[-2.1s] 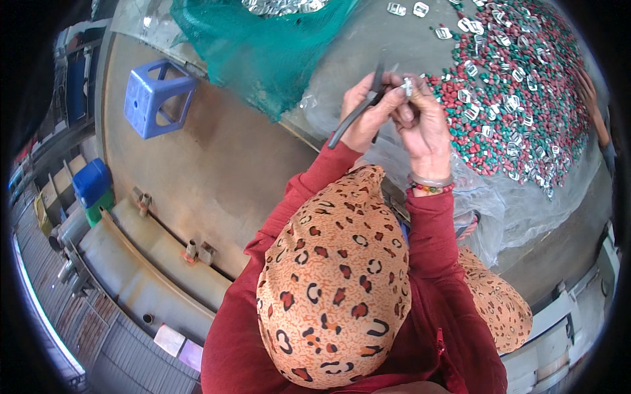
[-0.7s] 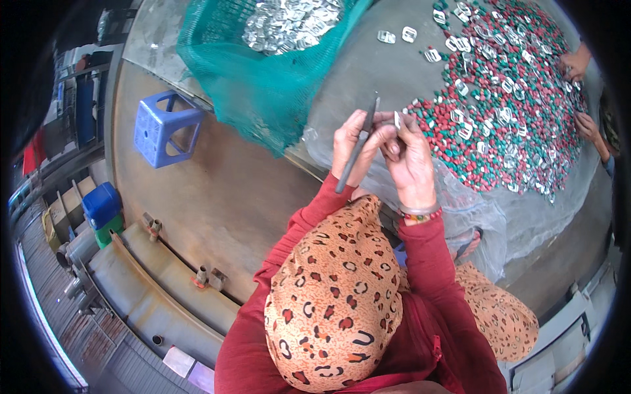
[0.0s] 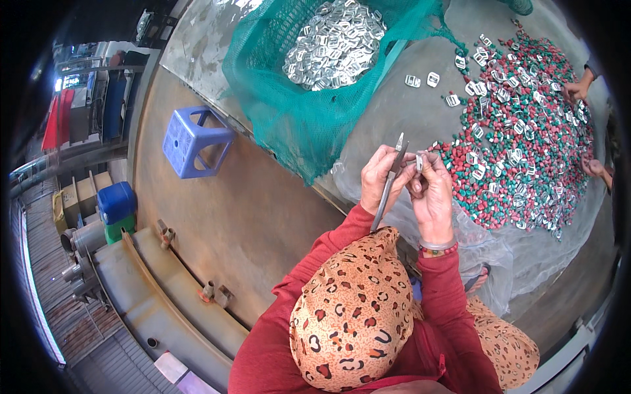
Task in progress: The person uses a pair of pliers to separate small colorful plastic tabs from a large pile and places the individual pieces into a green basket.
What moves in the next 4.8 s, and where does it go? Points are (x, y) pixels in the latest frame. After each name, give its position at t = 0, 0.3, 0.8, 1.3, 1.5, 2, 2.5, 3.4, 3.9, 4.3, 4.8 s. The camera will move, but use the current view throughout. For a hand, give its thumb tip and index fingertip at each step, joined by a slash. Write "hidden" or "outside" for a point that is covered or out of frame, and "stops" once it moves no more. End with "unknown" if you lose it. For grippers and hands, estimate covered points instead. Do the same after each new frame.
dark metal pliers: (391, 177) (396, 174) (398, 170) (385, 158) (386, 162) (374, 153) (376, 159) (416, 157) (413, 165) (420, 171) (418, 182)
silver metal buckle: (419, 163) (432, 156) (431, 155) (425, 155) (421, 155) hidden hidden hidden hidden hidden hidden
silver metal buckle: (433, 80) (433, 80) (433, 80) (433, 80) (433, 80) (433, 80) (430, 79) (442, 126) (448, 131) (447, 138) (431, 143)
left hand: (411, 164)/(406, 155) (420, 159)/(415, 149) (423, 163)/(420, 152) (410, 147)/(414, 147) (408, 150)/(418, 150) (392, 149)/(382, 142) (397, 150)/(385, 147) (425, 144)/(424, 131) (421, 150)/(420, 134) (427, 159)/(433, 139) (414, 164)/(419, 144)
right hand: (426, 156)/(422, 156) (433, 156)/(425, 153) (436, 151)/(430, 148) (438, 152)/(438, 141) (432, 157)/(431, 144) (470, 145)/(468, 136) (427, 79)/(426, 75) (442, 132)/(443, 117) (453, 136)/(448, 129) (453, 143)/(447, 136) (438, 145)/(431, 136)

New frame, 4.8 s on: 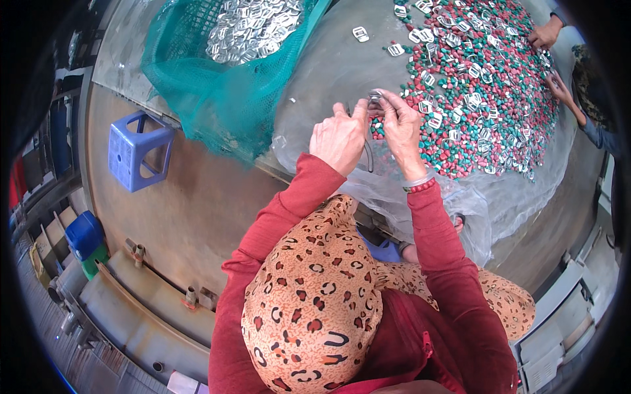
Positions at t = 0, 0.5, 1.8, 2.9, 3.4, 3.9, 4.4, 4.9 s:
dark metal pliers: (367, 141) (366, 113) (334, 119) (371, 129) (372, 130) (347, 140) (341, 143) (351, 136)
silver metal buckle: (395, 49) (395, 49) (397, 42) (395, 94) (385, 101) (364, 117) (382, 102) (380, 104)
left hand: (360, 122)/(361, 100) (367, 116)/(358, 115) (348, 102)/(340, 105) (377, 115)/(375, 97) (372, 122)/(362, 119) (355, 129)/(346, 130) (356, 126)/(346, 126) (362, 123)/(352, 124)
right hand: (384, 98)/(375, 90) (385, 94)/(373, 83) (397, 47)/(390, 38) (398, 86)/(393, 92) (385, 90)/(380, 102) (365, 108)/(363, 116) (388, 96)/(381, 95) (381, 108)/(377, 93)

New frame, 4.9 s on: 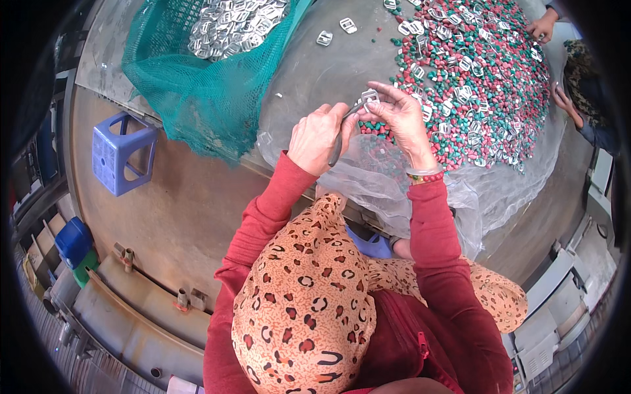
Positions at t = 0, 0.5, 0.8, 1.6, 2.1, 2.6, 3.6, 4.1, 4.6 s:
dark metal pliers: (340, 131) (349, 137) (316, 134) (307, 118) (347, 119) (355, 126) (307, 128) (319, 110) (355, 122)
silver metal buckle: (370, 98) (370, 107) (366, 58) hidden hidden hidden hidden hidden hidden
silver metal buckle: (348, 26) (348, 26) (348, 26) (348, 26) (348, 26) (348, 26) (347, 28) (365, 57) (379, 92)
silver metal buckle: (324, 38) (324, 38) (324, 38) (349, 61) (374, 86) (360, 88) hidden hidden hidden
left hand: (352, 118)/(341, 119) (367, 131)/(357, 130) (330, 125)/(318, 131) (320, 99)/(310, 109) (356, 107)/(353, 97) (350, 111)/(339, 109) (317, 113)/(305, 120) (337, 91)/(327, 94) (369, 110)/(362, 106)
right hand: (372, 103)/(367, 87) (378, 97)/(368, 95) (367, 42)/(362, 39) (352, 57)/(349, 54) (382, 78)/(372, 78) (364, 83)/(358, 82) (348, 26)/(351, 22) (372, 55)/(361, 49) (393, 90)/(379, 84)

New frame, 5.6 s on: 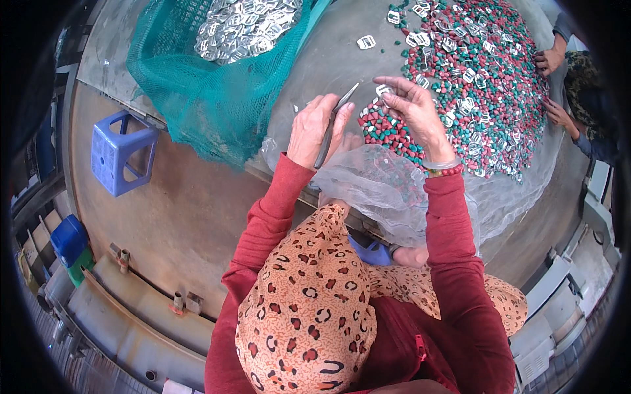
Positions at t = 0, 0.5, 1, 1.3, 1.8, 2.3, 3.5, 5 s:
dark metal pliers: (331, 122) (349, 130) (329, 115) (324, 130) (330, 118) (363, 132) (355, 137) (342, 127)
silver metal buckle: (384, 93) (376, 130) (390, 62) hidden hidden hidden hidden hidden
silver metal buckle: (366, 42) (366, 42) (366, 42) (366, 42) (371, 67) (403, 105) (383, 105) (369, 107)
left hand: (349, 108)/(335, 110) (367, 123)/(364, 108) (336, 110)/(325, 102) (333, 120)/(318, 121) (349, 103)/(339, 92) (380, 118)/(378, 104) (374, 129)/(364, 126) (355, 106)/(350, 100)
right hand: (385, 95)/(376, 82) (375, 114)/(369, 91) (399, 60)/(393, 50) (367, 28)/(370, 23) (383, 63)/(378, 56) (409, 97)/(401, 90) (388, 98)/(379, 96) (379, 103)/(373, 102)

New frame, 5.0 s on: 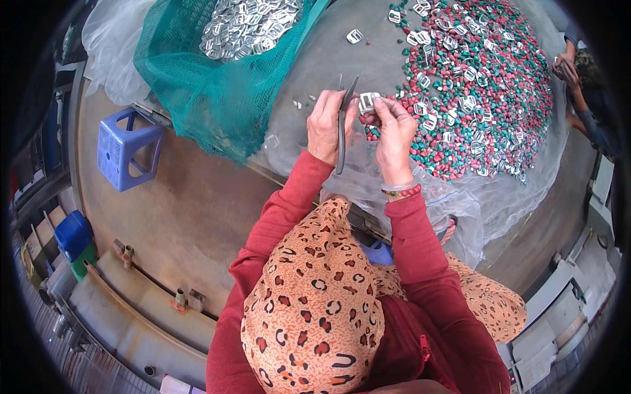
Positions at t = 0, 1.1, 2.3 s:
dark metal pliers: (342, 123) (315, 115) (345, 124)
silver metal buckle: (354, 36) (342, 52) (405, 102)
left hand: (355, 103)/(350, 96) (330, 101)/(319, 90) (362, 120)/(359, 115)
right hand: (379, 100)/(374, 99) (342, 60)/(345, 53) (404, 98)/(398, 90)

